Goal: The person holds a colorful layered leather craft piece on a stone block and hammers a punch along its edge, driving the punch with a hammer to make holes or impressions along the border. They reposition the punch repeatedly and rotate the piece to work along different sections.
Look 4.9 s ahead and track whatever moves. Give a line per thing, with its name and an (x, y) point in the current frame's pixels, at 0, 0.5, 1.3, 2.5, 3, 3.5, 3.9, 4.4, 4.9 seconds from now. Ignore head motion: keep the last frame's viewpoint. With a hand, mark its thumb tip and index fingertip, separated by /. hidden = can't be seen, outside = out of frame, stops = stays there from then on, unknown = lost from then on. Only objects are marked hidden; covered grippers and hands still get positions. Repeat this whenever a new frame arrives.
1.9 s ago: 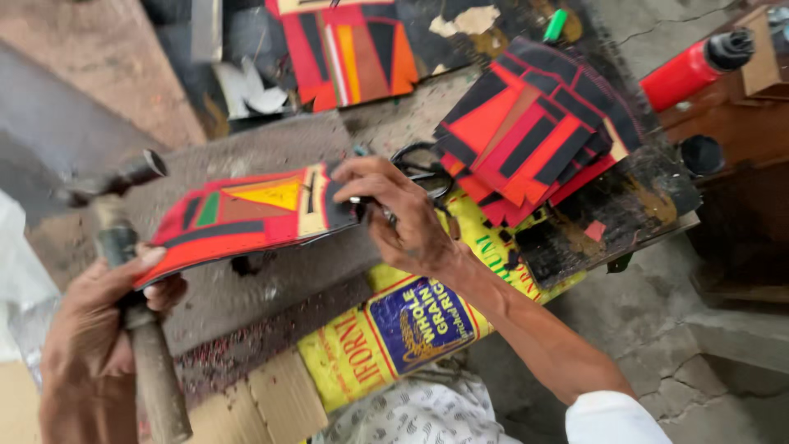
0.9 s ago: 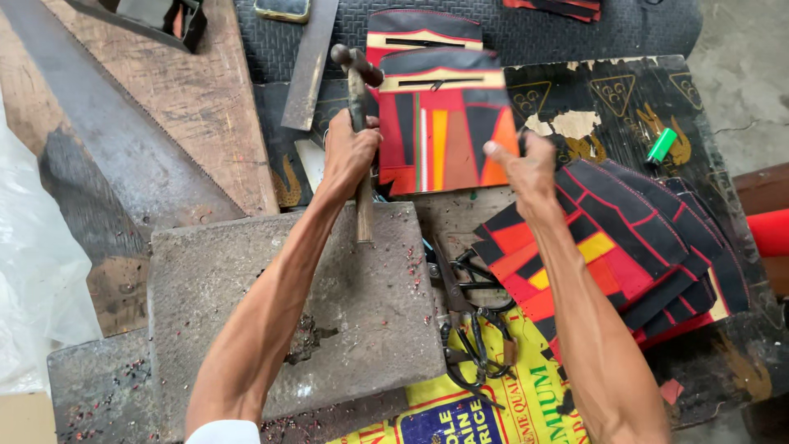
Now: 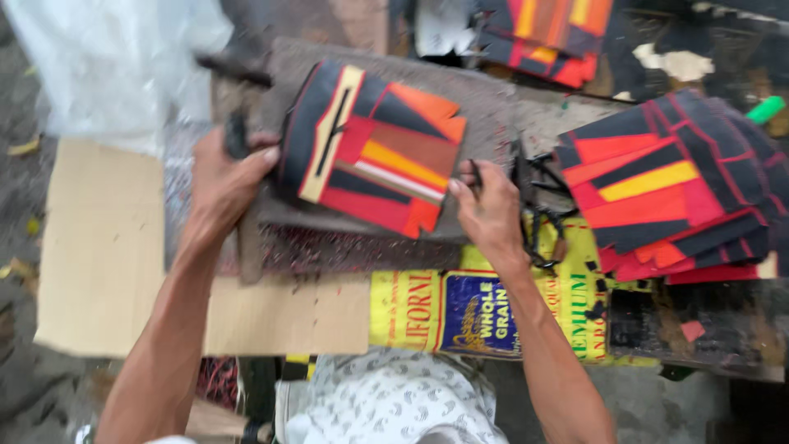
ball-peen hammer: (235, 121) (257, 134) (264, 137) (205, 156) (251, 163) (249, 162) (243, 152) (269, 152) (213, 148)
thin black metal punch: (475, 175) (478, 165) (331, 164) (312, 169) (301, 174) (302, 172) (314, 164) (320, 169) (321, 168)
patchwork leather piece with zipper and brown, orange and white stripes: (374, 150) (376, 156) (366, 150) (354, 166) (354, 166) (354, 166) (354, 166) (358, 162) (350, 174)
left hand: (275, 150)/(272, 135) (298, 173)/(267, 162) (296, 177)/(271, 155) (214, 186)/(196, 176) (245, 181)/(218, 175) (244, 200)/(212, 188) (239, 194)/(212, 200) (296, 187)/(266, 175) (236, 182)/(207, 161)
right hand: (453, 175)/(465, 162) (457, 172)/(460, 163) (314, 168)/(319, 168) (297, 176)/(303, 183) (289, 179)/(302, 185) (287, 180)/(296, 179) (298, 170)/(306, 175) (308, 180)/(315, 184) (303, 176)/(314, 180)

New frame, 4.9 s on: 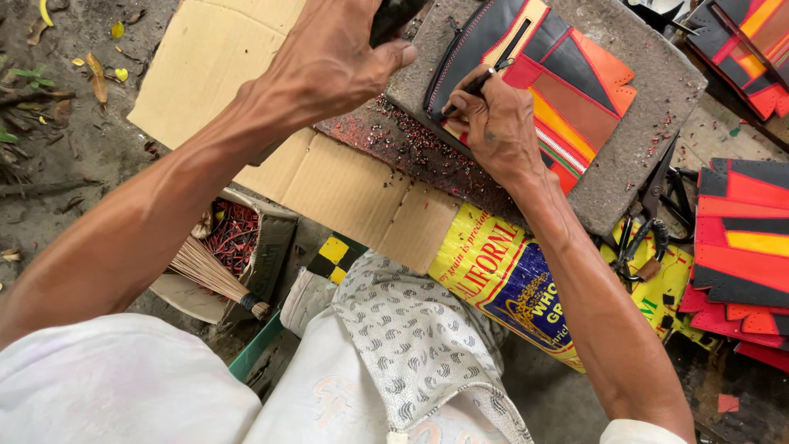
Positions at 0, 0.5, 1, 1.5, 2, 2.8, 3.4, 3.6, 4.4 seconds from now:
ball-peen hammer: (401, 10) (463, 27) outside (424, 65) (408, 99) (421, 50) (418, 70) (418, 76) (415, 97)
thin black metal punch: (476, 85) (472, 89) (466, 88) (464, 85) (496, 80) (485, 103) (477, 93) (474, 93) (493, 102)
left hand: (404, 56)/(385, 22) (444, 69)/(424, 50) (473, 33)/(465, 6) (472, 24)/(465, 21) (393, 128)/(363, 123) (403, 88)/(366, 82) (457, 51)/(450, 40) (482, 68)/(483, 31) (406, 124)/(364, 129)
right hand: (456, 85)/(460, 95) (460, 91)/(459, 102) (452, 93)/(457, 100) (444, 90)/(456, 92) (478, 73)/(479, 90) (468, 103)/(474, 110) (460, 100)/(469, 108) (457, 101)/(468, 104) (479, 103)/(482, 113)

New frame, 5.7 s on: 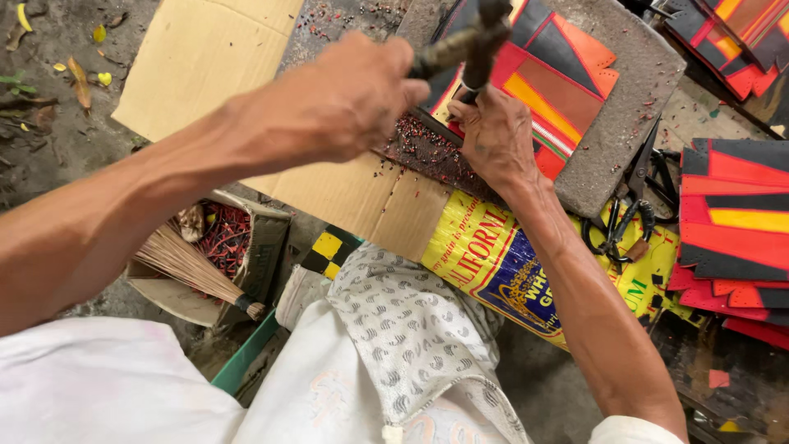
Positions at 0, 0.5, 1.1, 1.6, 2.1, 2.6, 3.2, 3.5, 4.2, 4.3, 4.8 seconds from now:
ball-peen hammer: (444, 53) (401, 83) (415, 68) (436, 64) (460, 59) (481, 47) (467, 64) (461, 71) (473, 72) (490, 61) (490, 87)
thin black metal punch: (466, 96) (493, 101) (481, 101) (476, 102) (497, 101) (488, 104) (481, 107) (498, 109) (493, 116) stops
left hand: (430, 82)/(403, 75) (393, 108)/(356, 110) (400, 93)/(364, 96) (459, 53)/(461, 39) (428, 99)/(388, 89) (450, 85)/(433, 77) (495, 31)/(480, 41) (440, 105)/(392, 101) (447, 106)/(417, 96) (450, 109)/(419, 94) (468, 117)/(432, 99)
right hand: (453, 94)/(459, 95) (478, 101)/(478, 110) (465, 104)/(471, 112) (460, 106)/(469, 111) (474, 97)/(478, 102) (476, 105)/(478, 117) (466, 116)/(475, 118) (482, 109)/(487, 110) (477, 117)/(484, 123) stops

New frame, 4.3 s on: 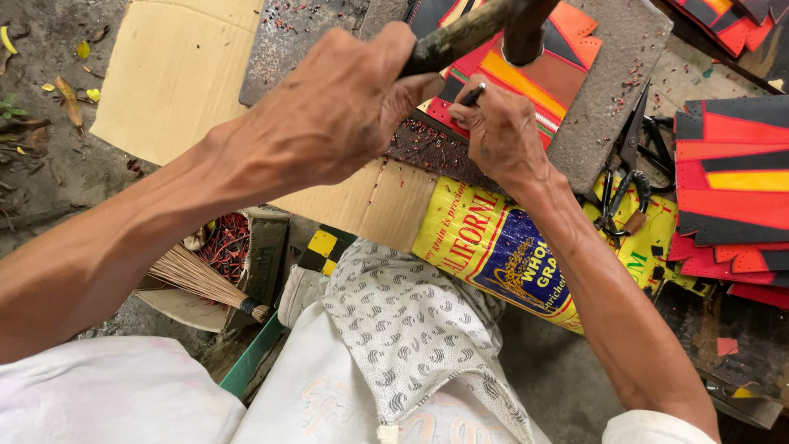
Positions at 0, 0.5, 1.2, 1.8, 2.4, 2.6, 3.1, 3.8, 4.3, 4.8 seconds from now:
ball-peen hammer: (459, 35) (462, 63) (424, 60) (407, 91) (395, 5) (399, 5) (394, 44) (390, 77) (391, 77) (450, 56)
thin black metal punch: (471, 96) (471, 96) (519, 97) (543, 89) (470, 78) (469, 80) (457, 78) (483, 83) (476, 85) (467, 90)
left hand: (421, 90)/(389, 77) (441, 97)/(403, 81) (397, 102)/(373, 102) (383, 124)/(358, 123) (378, 52)/(346, 52) (393, 46)/(367, 38) (453, 23)/(419, 14) (372, 112)/(340, 110) (378, 108)/(349, 100) (423, 88)/(389, 74)
right hand: (456, 101)/(464, 101) (458, 98)/(465, 107) (536, 81)/(529, 94) (540, 79)/(533, 84) (455, 79)/(461, 85) (451, 80)/(458, 87) (443, 86)/(453, 90) (469, 82)/(471, 92) (464, 84)/(467, 94) (456, 95)/(465, 91)

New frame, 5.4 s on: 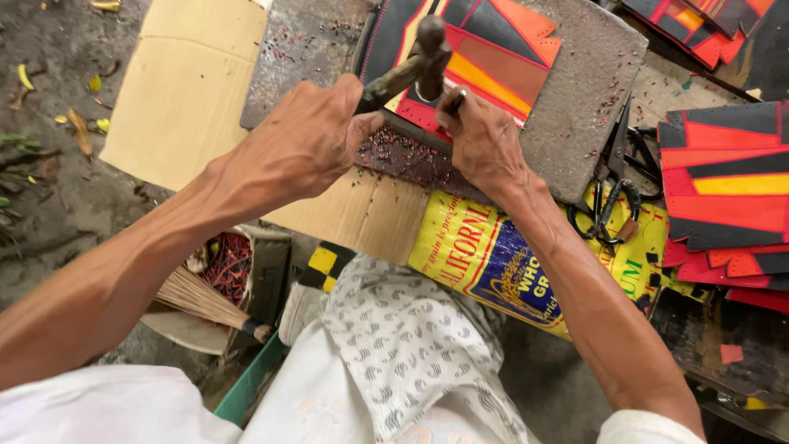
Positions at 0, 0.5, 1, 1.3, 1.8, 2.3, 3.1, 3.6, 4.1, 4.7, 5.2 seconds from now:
ball-peen hammer: (392, 84) (389, 111) (437, 42) (448, 76) (406, 92) (399, 115) (456, 105) (445, 98) (413, 124) (409, 103) (464, 59)
thin black metal punch: (454, 102) (477, 109) (463, 112) (462, 114) (465, 111) (490, 117) (470, 122) (468, 119) (501, 100) (489, 119) (477, 118)
left hand: (385, 118)/(351, 114) (370, 143)/(342, 143) (406, 95)/(379, 88) (433, 100)/(409, 82) (390, 132)/(360, 129) (381, 143)/(354, 140) (442, 121)/(409, 108) (427, 117)/(407, 97) (385, 150)/(368, 142) (390, 134)/(360, 129) (433, 111)/(407, 95)
right hand: (451, 113)/(449, 109) (461, 110)/(464, 116) (450, 118)/(459, 122) (448, 120)/(458, 118) (459, 116)/(460, 110) (474, 115)/(478, 123) (463, 123)/(468, 117) (462, 122)/(466, 112) (494, 88)/(492, 101) (474, 120)/(479, 125) (462, 121)/(472, 126)

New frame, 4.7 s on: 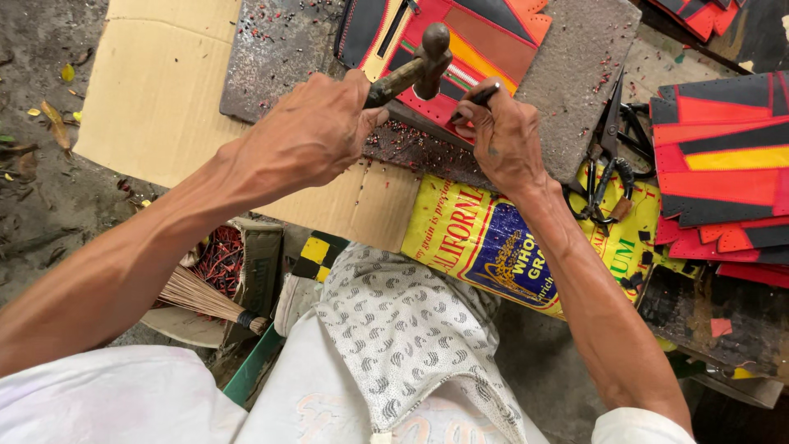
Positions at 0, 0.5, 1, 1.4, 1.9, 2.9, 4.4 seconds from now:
ball-peen hammer: (397, 83) (453, 33) (447, 66) (430, 66) (410, 111) (415, 90) (464, 59)
thin black metal punch: (480, 99) (468, 99) (462, 100) (459, 100) (541, 102) (485, 101) (485, 98)
left hand: (378, 116)/(347, 112) (421, 89)/(394, 72) (435, 94)/(404, 80) (412, 111)/(387, 83) (383, 136)/(357, 127) (400, 118)/(369, 112) (430, 103)/(409, 76)
right hand: (464, 100)/(469, 105) (452, 102)/(462, 107) (451, 107)/(461, 105) (452, 105)/(460, 102) (537, 86)/(531, 98) (471, 103)/(474, 105) (464, 101)/(476, 110)

